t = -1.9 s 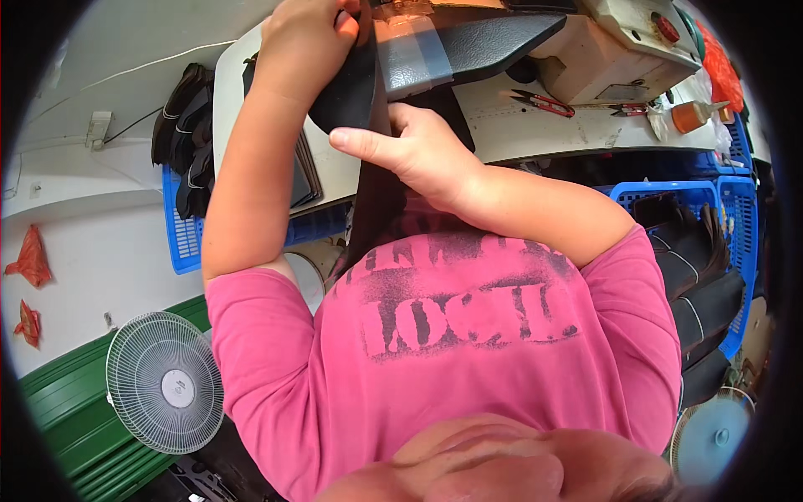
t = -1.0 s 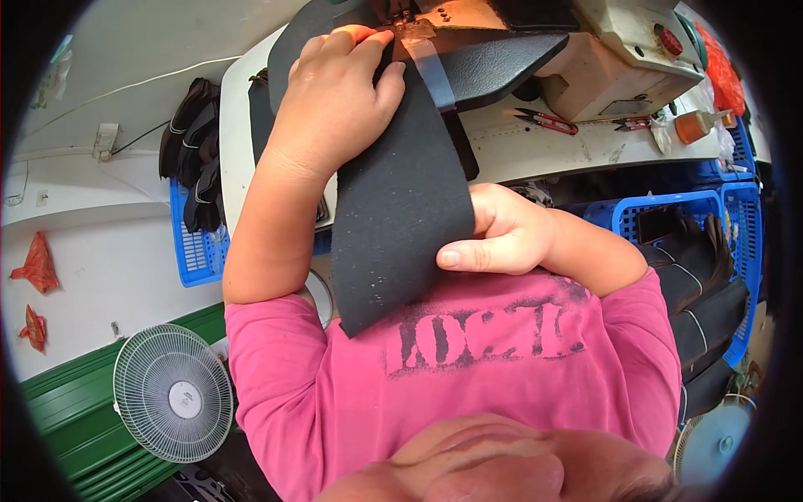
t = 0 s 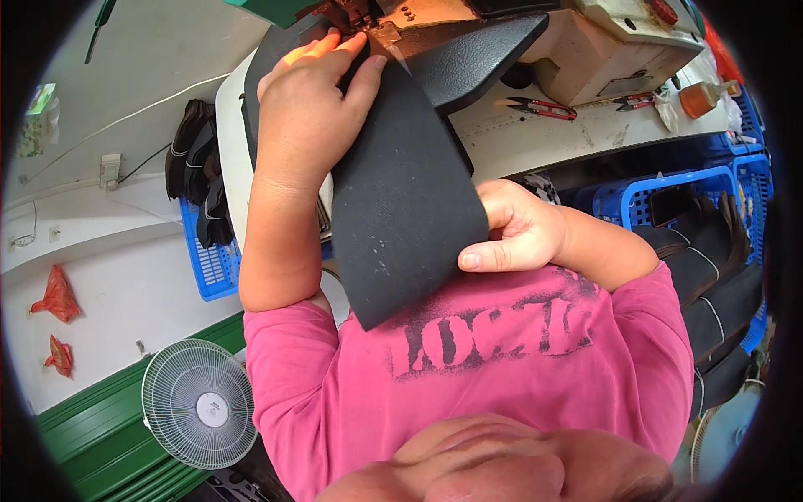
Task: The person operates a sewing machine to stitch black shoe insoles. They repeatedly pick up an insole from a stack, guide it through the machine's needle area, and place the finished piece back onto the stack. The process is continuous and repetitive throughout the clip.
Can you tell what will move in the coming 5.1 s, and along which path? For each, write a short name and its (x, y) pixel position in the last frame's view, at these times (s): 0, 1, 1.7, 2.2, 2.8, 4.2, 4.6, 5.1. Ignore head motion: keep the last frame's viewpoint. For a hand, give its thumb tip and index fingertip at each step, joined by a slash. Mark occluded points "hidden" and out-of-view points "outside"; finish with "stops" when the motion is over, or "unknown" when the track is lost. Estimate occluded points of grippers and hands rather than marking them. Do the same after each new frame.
black insole piece: (399, 169) (389, 81) (338, 58) (311, 31) (237, 205) (272, 172) (260, 174) (244, 145)
left hand: (374, 61)/(353, 45) (379, 86)/(354, 66) (361, 92)/(325, 43) (320, 35)/(309, 13) (275, 224)/(265, 178) (258, 120)/(256, 113) (302, 207)/(289, 190) (427, 192)/(426, 167)
right hand: (464, 264)/(430, 259) (450, 179)/(431, 189) (435, 160)/(405, 167) (439, 162)/(413, 168) (332, 217)/(301, 206) (305, 227)/(304, 201) (457, 195)/(440, 173) (460, 176)/(451, 158)

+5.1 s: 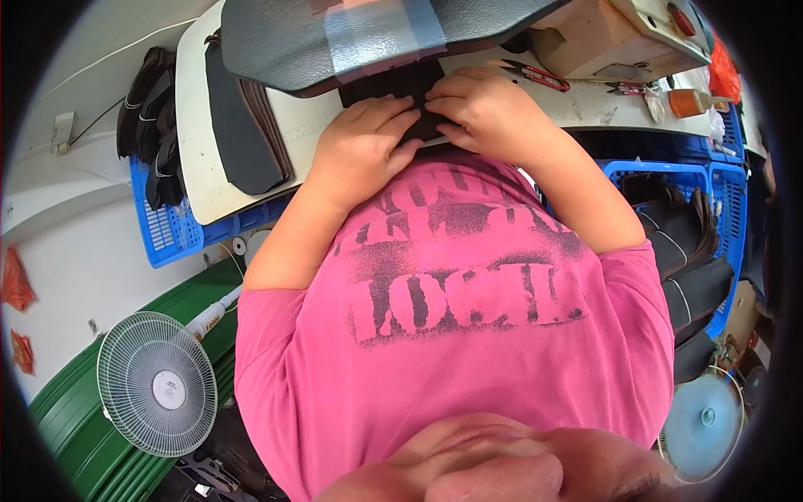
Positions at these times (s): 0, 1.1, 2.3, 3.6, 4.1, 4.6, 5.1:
black insole piece: (408, 100) (158, 183) (401, 94) (419, 57) (388, 2) outside outside
right hand: (448, 128)/(441, 108) (356, 210)/(299, 112) (447, 207)/(377, 153) (471, 160)/(421, 148) (433, 65)/(389, 99) (433, 92)/(386, 100) (437, 97)/(392, 105)

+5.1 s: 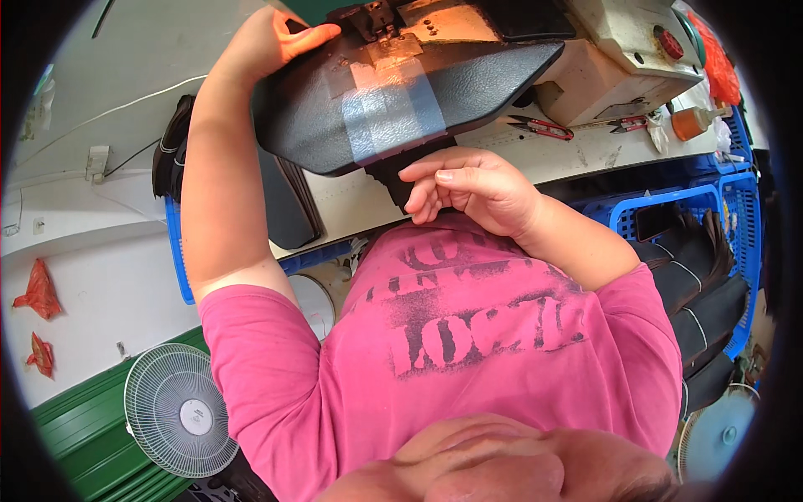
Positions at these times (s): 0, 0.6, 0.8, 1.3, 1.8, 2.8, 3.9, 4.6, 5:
black insole piece: (299, 28) (278, 209) (258, 255) (267, 177) (266, 183) (250, 138) stops
black insole piece: (395, 176) (395, 176) (395, 176) (395, 176) (395, 176) (419, 172) (347, 217) (404, 194) (421, 184)
left hand: (326, 37)/(309, 23) (236, 219)/(262, 178) (209, 201)/(238, 155) (253, 128)/(243, 117) (251, 125)/(238, 128) (385, 160)/(384, 147) (325, 66)/(344, 52) (385, 73)/(370, 47) (390, 69)/(374, 46)
right hand: (443, 171)/(405, 178) (331, 255)/(298, 241) (312, 283)/(289, 279) (302, 211)/(294, 169) (312, 235)/(307, 212) (443, 167)/(437, 151) (373, 269)/(352, 251) (448, 252)/(396, 229) (468, 253)/(425, 242)

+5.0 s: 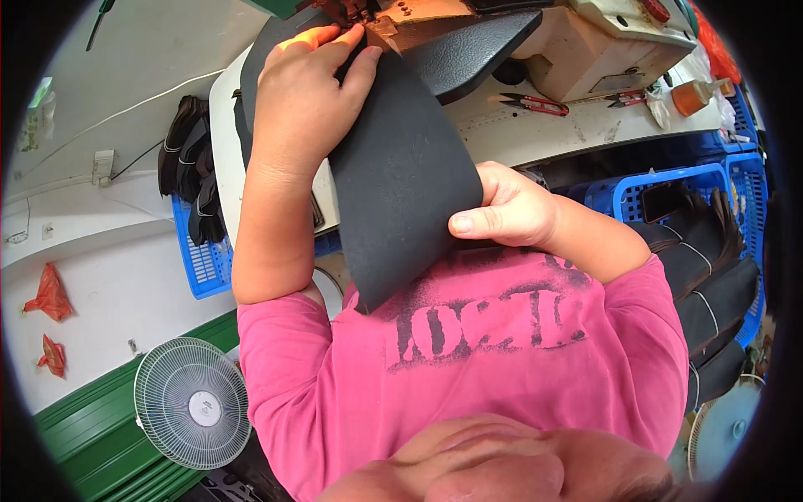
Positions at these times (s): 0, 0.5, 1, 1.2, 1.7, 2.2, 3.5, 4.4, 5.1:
black insole piece: (395, 157) (401, 143) (395, 116) (387, 100) (343, 62) (307, 26) (255, 185) (274, 165) (273, 170)
left hand: (369, 53)/(354, 33) (364, 56)/(353, 37) (365, 62)/(354, 45) (377, 79)/(356, 53) (359, 76)/(329, 42) (321, 29)/(309, 15) (215, 137)/(205, 123) (249, 115)/(243, 105) (247, 114)/(248, 110)
right hand: (452, 227)/(409, 218) (464, 221)/(424, 212) (454, 184)/(418, 196) (437, 155)/(401, 181) (416, 147)/(376, 156) (426, 155)/(391, 158) (281, 220)/(270, 183) (300, 212)/(291, 179) (308, 236)/(303, 209)

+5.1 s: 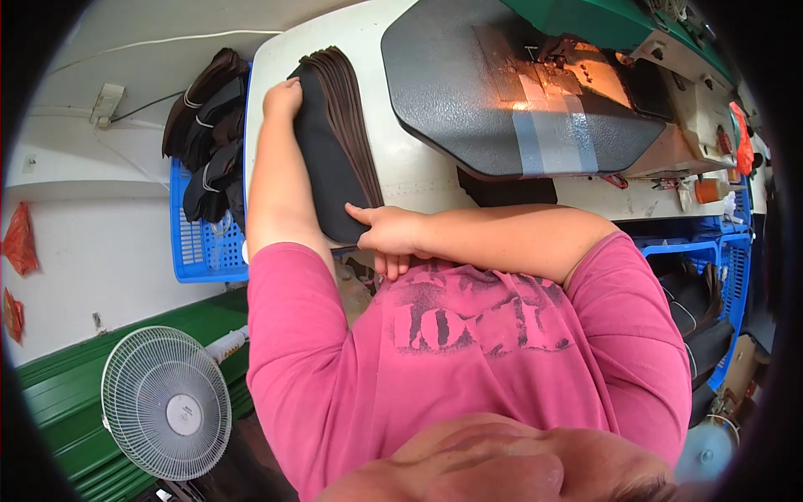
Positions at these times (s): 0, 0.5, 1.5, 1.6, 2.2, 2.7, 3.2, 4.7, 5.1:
black insole piece: (324, 153) (326, 148) (332, 155) (328, 150) (352, 123) (350, 140) (491, 182) (542, 193) (549, 187)
left hand: (303, 83)/(302, 78) (349, 202)/(347, 174) (338, 94)/(319, 87) (326, 75)/(309, 76) (390, 148)/(386, 130) (335, 155)/(329, 145) (463, 75)/outside (544, 90)/(523, 63) (544, 90)/(523, 67)
right hand: (365, 239)/(355, 206) (476, 266)/(447, 244) (534, 221)/(530, 198) (535, 222)/(530, 198) (531, 205)/(529, 188) (520, 190)/(520, 162) (466, 294)/(437, 250) (589, 258)/(561, 246) (595, 251)/(566, 242)

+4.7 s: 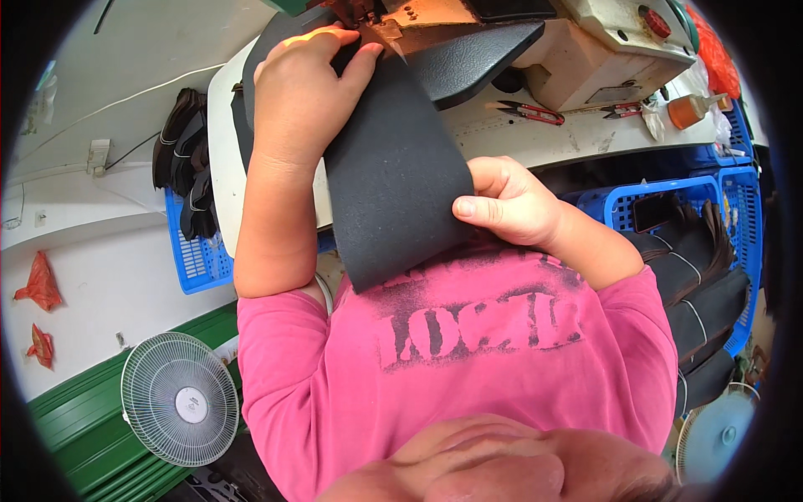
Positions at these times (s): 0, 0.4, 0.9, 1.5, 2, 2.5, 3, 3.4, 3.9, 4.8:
black insole piece: (383, 151) (392, 139) (386, 115) (347, 71) (312, 32) (282, 75) (252, 223) (242, 167) (267, 166) (259, 171)
left hand: (370, 51)/(347, 37) (367, 52)/(346, 40) (370, 57)/(346, 49) (370, 86)/(334, 43) (334, 42)/(307, 19) (307, 100)/(299, 62) (225, 177)/(268, 145) (223, 121)/(213, 108) (256, 123)/(242, 123) (270, 182)/(243, 169)
right hand: (456, 204)/(423, 198) (466, 194)/(435, 193) (461, 165)/(436, 181) (428, 135)/(393, 140) (435, 145)/(407, 146) (412, 153)/(382, 161) (304, 264)/(277, 260) (288, 208)/(271, 160) (304, 225)/(300, 205) (444, 166)/(428, 137)

